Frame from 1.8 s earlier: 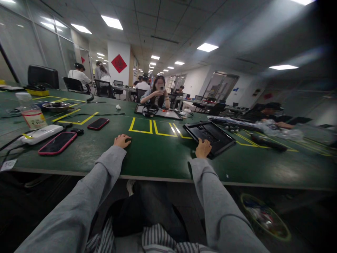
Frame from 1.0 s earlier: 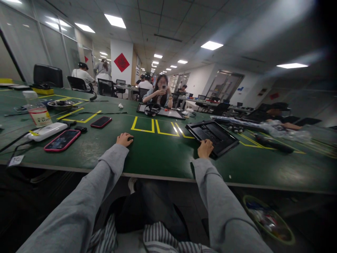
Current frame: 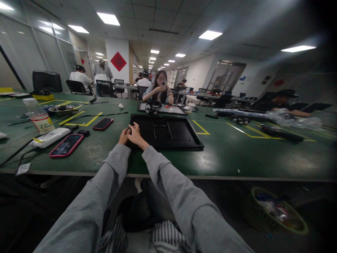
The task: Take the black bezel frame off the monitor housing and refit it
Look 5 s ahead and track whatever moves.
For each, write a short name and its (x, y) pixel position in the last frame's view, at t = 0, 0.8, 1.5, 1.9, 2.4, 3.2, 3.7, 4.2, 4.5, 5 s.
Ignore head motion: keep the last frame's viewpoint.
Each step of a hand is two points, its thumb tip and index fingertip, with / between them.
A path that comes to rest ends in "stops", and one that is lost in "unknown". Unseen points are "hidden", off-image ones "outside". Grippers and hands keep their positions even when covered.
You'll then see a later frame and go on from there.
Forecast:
black rectangular bezel frame: (164, 131) (160, 131) (163, 116) (162, 116) (163, 117) (160, 132) (159, 132) (160, 132) (160, 130) (163, 123)
left hand: (134, 131)/(133, 126) (128, 133)/(125, 130) (125, 127)/(122, 124) (124, 127)/(120, 123) (124, 127)/(122, 124) (127, 134)/(126, 132) (126, 134)/(125, 133) (126, 135)/(125, 132) (126, 133)/(126, 130) (126, 129)/(123, 124)
right hand: (128, 135)/(126, 126) (195, 142)/(195, 140) (202, 137)/(204, 132) (202, 137)/(206, 132) (203, 137)/(206, 132) (196, 142)/(196, 140) (195, 142)/(195, 140) (195, 143)/(195, 138) (197, 142)/(196, 138) (201, 139)/(202, 134)

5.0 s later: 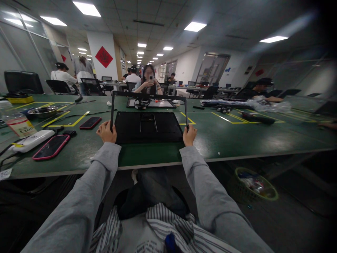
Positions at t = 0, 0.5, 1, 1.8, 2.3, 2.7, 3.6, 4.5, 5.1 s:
black rectangular bezel frame: (150, 117) (148, 123) (148, 125) (148, 127) (151, 127) (151, 127) (179, 128) (204, 123) (205, 122)
black monitor housing panel: (148, 126) (148, 126) (148, 126) (148, 126) (148, 126) (148, 126) (178, 127) (204, 123) (205, 122)
left hand: (114, 125)/(111, 121) (114, 129)/(114, 126) (114, 130)/(115, 128) (116, 131)/(114, 130) (119, 132)/(118, 130) (118, 130)/(117, 129) (143, 130)/(144, 127) (121, 135)/(125, 133) (122, 135)/(125, 133)
right hand: (186, 128)/(188, 124) (182, 131)/(183, 128) (181, 132)/(182, 128) (183, 131)/(184, 129) (184, 132)/(186, 129) (185, 133)/(185, 129) (150, 130)/(151, 125) (180, 132)/(179, 124) (181, 131)/(179, 125)

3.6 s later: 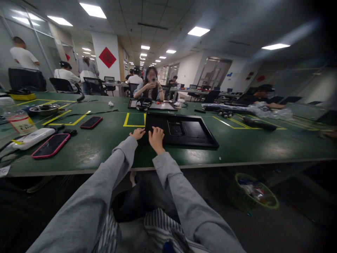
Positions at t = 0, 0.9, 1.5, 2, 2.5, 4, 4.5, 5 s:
black rectangular bezel frame: (180, 131) (206, 127) (207, 126) (192, 129) (153, 131) (148, 124) stops
black monitor housing panel: (180, 131) (206, 127) (207, 126) (191, 129) (153, 130) (148, 128) stops
left hand: (144, 132)/(145, 129) (121, 136)/(125, 134) (123, 136)/(126, 134) (123, 135)/(126, 133) (123, 130)/(120, 126) (116, 125)/(115, 123) (117, 129)/(114, 126) (115, 128)/(115, 125)
right hand: (151, 132)/(152, 127) (181, 135)/(180, 127) (182, 134)/(180, 128) (161, 136)/(159, 130) (123, 140)/(122, 132) (181, 131)/(182, 126) (180, 131)/(181, 127) (181, 132)/(181, 129)

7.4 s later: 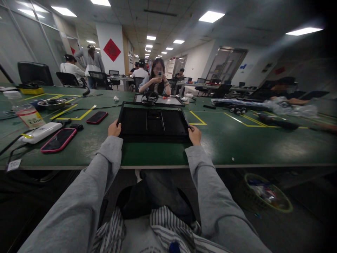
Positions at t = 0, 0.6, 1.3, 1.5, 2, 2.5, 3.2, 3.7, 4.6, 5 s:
black rectangular bezel frame: (154, 120) (154, 119) (154, 122) (155, 121) (153, 124) (155, 122) (156, 116) (155, 123) (166, 125) (207, 129)
black monitor housing panel: (155, 124) (155, 124) (155, 124) (155, 124) (155, 124) (155, 124) (155, 124) (155, 124) (166, 126) (207, 130)
left hand: (120, 124)/(119, 120) (121, 123)/(121, 119) (122, 125)/(120, 122) (121, 125)/(120, 122) (119, 124)/(118, 122) (122, 125)/(121, 121) (119, 124)/(120, 120) (119, 129)/(119, 126) (130, 129)/(129, 124) (150, 125)/(152, 128)
right hand: (189, 129)/(189, 125) (191, 128)/(190, 125) (189, 129)/(189, 126) (191, 129)/(190, 125) (188, 129)/(187, 126) (192, 130)/(192, 126) (194, 129)/(194, 124) (194, 133)/(194, 128) (189, 130)/(188, 125) (162, 135)/(166, 126)

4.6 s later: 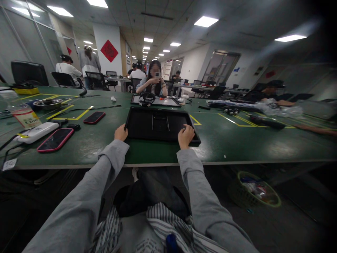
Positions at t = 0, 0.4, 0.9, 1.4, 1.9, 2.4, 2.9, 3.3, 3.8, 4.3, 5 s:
black rectangular bezel frame: (162, 125) (201, 129) (214, 126) (221, 126) (221, 124) (219, 122) (160, 124) (145, 133) (154, 130) stops
black monitor housing panel: (162, 126) (200, 129) (213, 126) (220, 126) stops
left hand: (127, 129)/(126, 124) (147, 125)/(149, 127) (120, 125)/(123, 128) (123, 126)/(125, 129) (123, 126)/(125, 129) (123, 126)/(125, 129) (119, 118)/(124, 122) (114, 118)/(118, 120) (128, 134)/(125, 131) (139, 147)/(133, 136) (129, 143)/(126, 136)
right hand: (184, 129)/(183, 125) (158, 134)/(162, 126) (190, 136)/(189, 129) (197, 134)/(200, 131) (196, 129)/(200, 131) (193, 131)/(196, 135) (166, 153)/(172, 155) (156, 162)/(161, 161) (175, 144)/(173, 142) (177, 144)/(174, 140) (176, 144)/(175, 140)

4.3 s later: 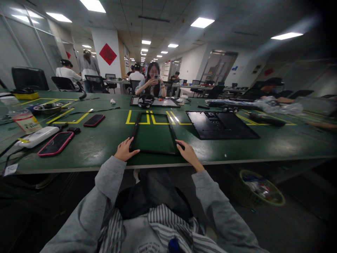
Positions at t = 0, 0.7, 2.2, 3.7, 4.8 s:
black rectangular bezel frame: (155, 131) (154, 133) (158, 137) (164, 134) (152, 134)
left hand: (139, 149)/(134, 137) (129, 145)/(126, 137) (139, 154)/(140, 148) (141, 149)/(142, 144) (145, 132)/(148, 133)
right hand: (178, 145)/(175, 141) (177, 144)/(175, 140) (173, 142)/(170, 138) (165, 155)/(174, 152) (172, 155)/(174, 149)

